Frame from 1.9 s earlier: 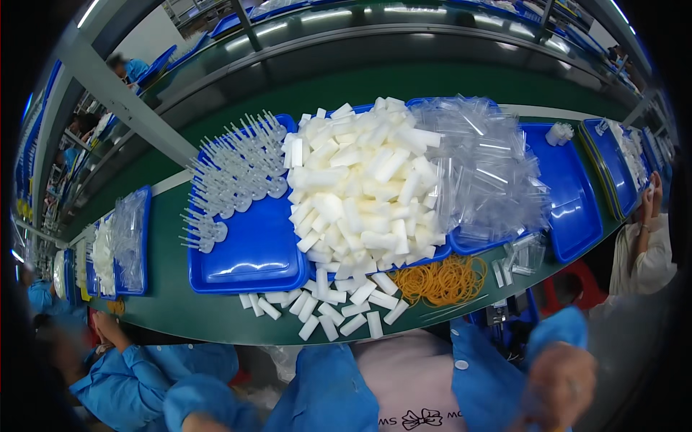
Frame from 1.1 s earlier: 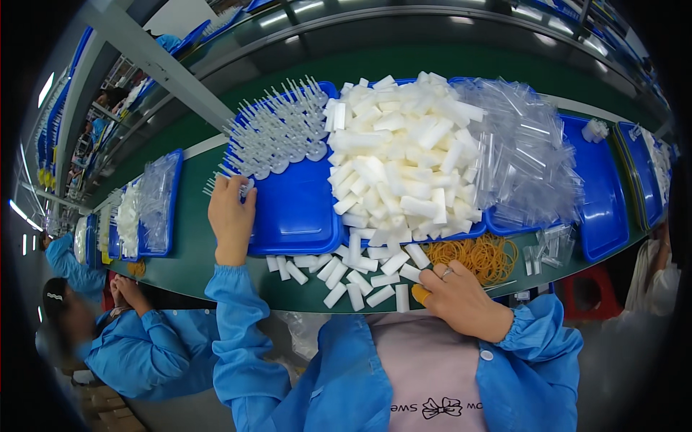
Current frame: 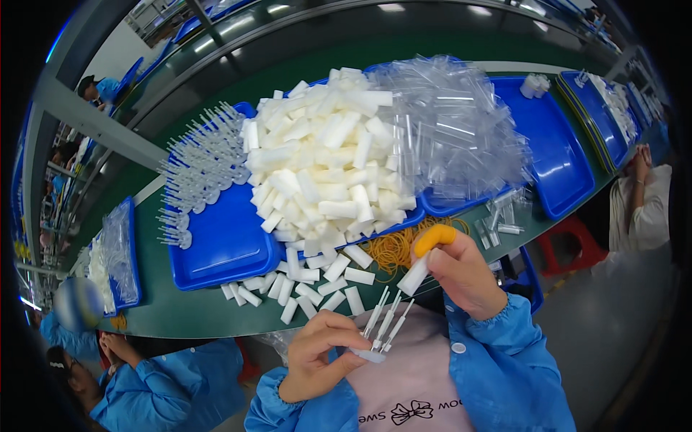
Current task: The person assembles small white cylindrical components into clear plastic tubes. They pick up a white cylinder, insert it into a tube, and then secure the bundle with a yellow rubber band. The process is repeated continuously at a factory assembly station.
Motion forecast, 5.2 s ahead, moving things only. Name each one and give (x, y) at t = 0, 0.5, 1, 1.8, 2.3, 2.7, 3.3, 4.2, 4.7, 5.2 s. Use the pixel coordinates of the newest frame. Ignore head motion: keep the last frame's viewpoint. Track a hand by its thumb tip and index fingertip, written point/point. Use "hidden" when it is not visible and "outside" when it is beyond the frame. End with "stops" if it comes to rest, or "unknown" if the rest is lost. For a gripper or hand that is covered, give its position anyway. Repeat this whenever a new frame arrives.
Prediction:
white plastic pronged holder: (375, 337) (375, 326) (284, 301) (278, 285) (308, 291) (361, 318) (377, 325) (370, 323) (264, 284) (292, 302)
white foam cylinder: (414, 276) (392, 321) (275, 295) (273, 284) (309, 292) (374, 329) (391, 331) (388, 337) hidden hidden
white foam cylinder: (358, 256) (358, 256) (357, 256) (361, 260) (408, 259) (440, 263) (404, 270) (376, 333) hidden hidden
white foam cylinder: (355, 301) (355, 301) (355, 301) (355, 301) (355, 301) (355, 301) (355, 301) (355, 301) (354, 299) (370, 278)
left hand: (367, 358)/(367, 343) (370, 347)/(368, 332) (282, 316)/(270, 315) (275, 309)/(267, 304) (304, 315)/(290, 308) (354, 356)/(349, 344) (373, 365)/(371, 347) (378, 351)/(354, 327) (275, 311)/(257, 297) (295, 324)/(286, 312)
right hand: (427, 257)/(417, 247) (402, 310)/(400, 297) (373, 275)/(373, 255) (375, 270)/(380, 259) (423, 278)/(412, 255) (450, 251)/(433, 242) (408, 256)/(404, 246) (378, 331)/(376, 309) (373, 320)/(358, 310) (390, 281)/(381, 266)

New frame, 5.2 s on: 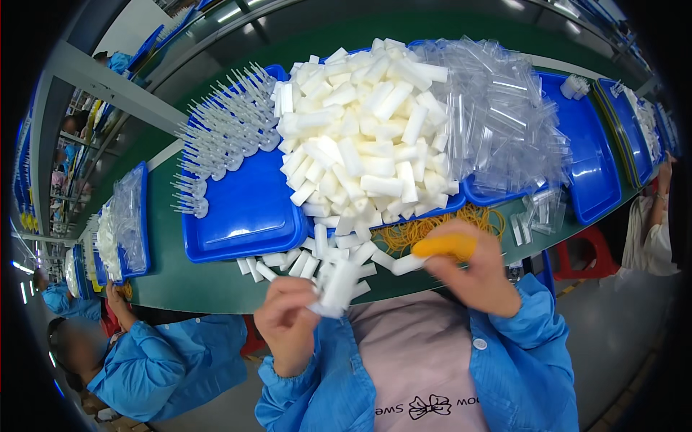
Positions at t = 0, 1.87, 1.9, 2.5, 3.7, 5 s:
white plastic pronged holder: (334, 292) (311, 279) (311, 279) (386, 328) (298, 290) (312, 295)
white foam cylinder: (383, 259) (385, 260) (385, 261) (416, 265) hidden hidden
left hand: (320, 308)/(312, 295) (292, 302)/(281, 281) (291, 303)/(281, 282) (363, 345)/(364, 333) (295, 308)/(281, 297) (298, 314)/(291, 304)
right hand: (428, 269)/(421, 252) (398, 277)/(399, 258) (399, 275)/(400, 259) (431, 264)/(429, 253) (385, 269)/(374, 260) (395, 264)/(379, 256)

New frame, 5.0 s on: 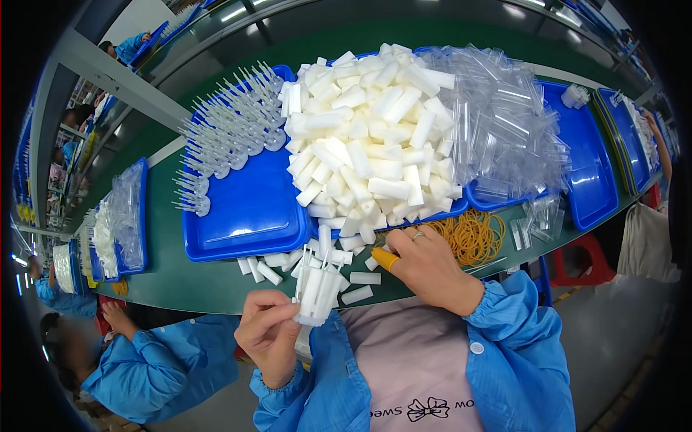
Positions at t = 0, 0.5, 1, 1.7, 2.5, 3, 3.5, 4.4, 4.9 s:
white plastic pronged holder: (316, 297) (382, 322) (396, 316) (408, 322) (408, 310) (405, 308) (369, 287) (375, 291) (428, 290)
white foam cylinder: (376, 259) (433, 255) (410, 320) hidden hidden hidden hidden hidden hidden
clear plastic tube: hidden hidden hidden hidden hidden hidden hidden (554, 228) (502, 276)
left hand: (302, 316)/(295, 306) (355, 347)/(372, 339) (374, 345)/(396, 336) (396, 349)/(382, 327) (403, 337)/(373, 274) (401, 337)/(367, 279) (383, 312)/(334, 246) (342, 294)/(364, 259) (426, 317)/(419, 265)
right hand: (397, 267)/(382, 259) (443, 245)/(429, 230) (413, 313)/(419, 295) (423, 331)/(423, 303) (421, 347)/(410, 275) (418, 339)/(404, 280) (442, 309)/(432, 301) (534, 227)/(546, 204) (503, 293)/(530, 243)

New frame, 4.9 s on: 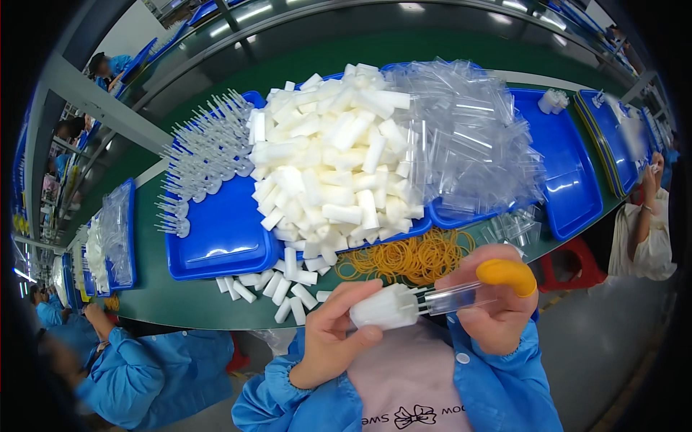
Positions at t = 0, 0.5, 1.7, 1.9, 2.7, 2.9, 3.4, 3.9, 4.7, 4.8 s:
white plastic pronged holder: (385, 309) (375, 314) (373, 311) (369, 311) (390, 316) (373, 305) (348, 299) (373, 304) (412, 313) (415, 313)
clear plastic tube: (452, 298) (417, 308) (419, 299) (415, 304) (405, 325) (390, 317) hidden hidden hidden hidden
clear plastic tube: hidden hidden hidden hidden hidden hidden (516, 233) (525, 257) (461, 293) (460, 293)
left hand: (382, 334)/(376, 285) (386, 339)/(369, 303) (356, 339)/(341, 296) (363, 341)/(347, 297) (377, 345)/(364, 305) (359, 333)/(345, 295) (334, 320)/(322, 290) (362, 330)/(344, 294) (403, 347)/(395, 305) (411, 351)/(403, 309)
right hand: (455, 314)/(480, 265) (427, 325)/(439, 288) (432, 303)/(434, 283) (429, 317)/(435, 295) (413, 336)/(420, 314) (443, 309)/(453, 270) (524, 245)/(519, 233) (518, 270)/(533, 239) (458, 304)/(476, 259) (458, 305)/(476, 259)

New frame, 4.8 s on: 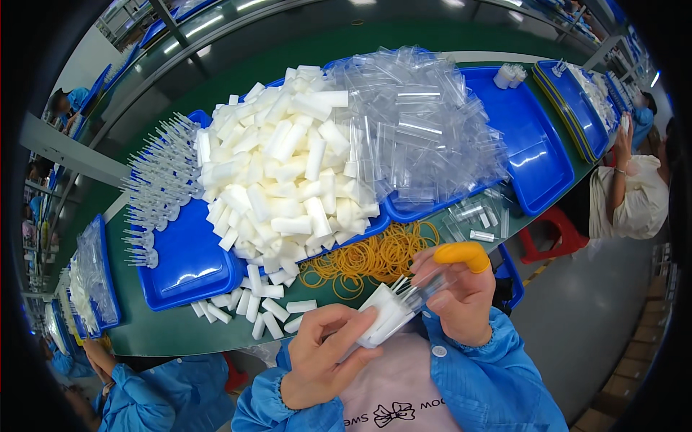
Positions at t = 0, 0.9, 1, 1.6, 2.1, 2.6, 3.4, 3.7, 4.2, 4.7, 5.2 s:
white plastic pronged holder: (382, 315) (365, 308) (361, 307) (373, 309) (342, 305) (360, 307) (376, 312) (377, 313) (373, 296) (373, 299) (381, 302)
clear plastic tube: (424, 292) (408, 293) (404, 295) (387, 317) (357, 313) (376, 315) hidden hidden hidden hidden hidden
clear plastic tube: hidden hidden hidden hidden (471, 216) (483, 233) (418, 286) (418, 290) (415, 279) (406, 299) (395, 310)
left hand: (385, 354)/(368, 314) (358, 341)/(335, 303) (353, 338)/(333, 302) (365, 341)/(343, 305) (337, 337)/(312, 300) (354, 343)/(330, 304) (379, 347)/(362, 309) (374, 345)/(371, 313) (369, 330)/(348, 297) stops
right hand: (423, 304)/(436, 254) (423, 293)/(426, 271) (423, 297)/(426, 275) (400, 319)/(404, 302) (477, 225)/(476, 207) (483, 249)/(490, 222) (425, 297)/(428, 257) (422, 304)/(421, 265) (425, 283)/(425, 259) (421, 298)/(425, 283) (410, 310)/(414, 286)

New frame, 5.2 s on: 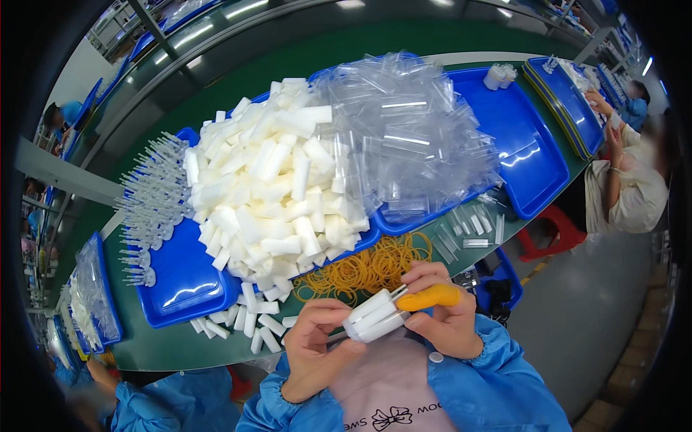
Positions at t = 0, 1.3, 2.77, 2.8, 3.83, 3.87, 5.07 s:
white plastic pronged holder: (374, 316) (368, 323) (379, 324) (380, 324) (355, 308) (355, 308) (340, 316)
clear plastic tube: hidden (426, 293) (416, 304) (416, 304) (401, 303) (398, 305) (356, 323)
left hand: (366, 345)/(344, 314) (363, 354)/(338, 334) (374, 353)/(361, 323) (374, 352)/(365, 320) (349, 341)/(328, 297) (349, 343)/(328, 297) (334, 347)/(307, 314)
right hand: (402, 324)/(405, 300) (434, 294)/(435, 272) (419, 297)/(421, 284) (419, 298)/(420, 284) (418, 297)/(420, 282) (418, 301)/(421, 285) (454, 245)/(460, 234)

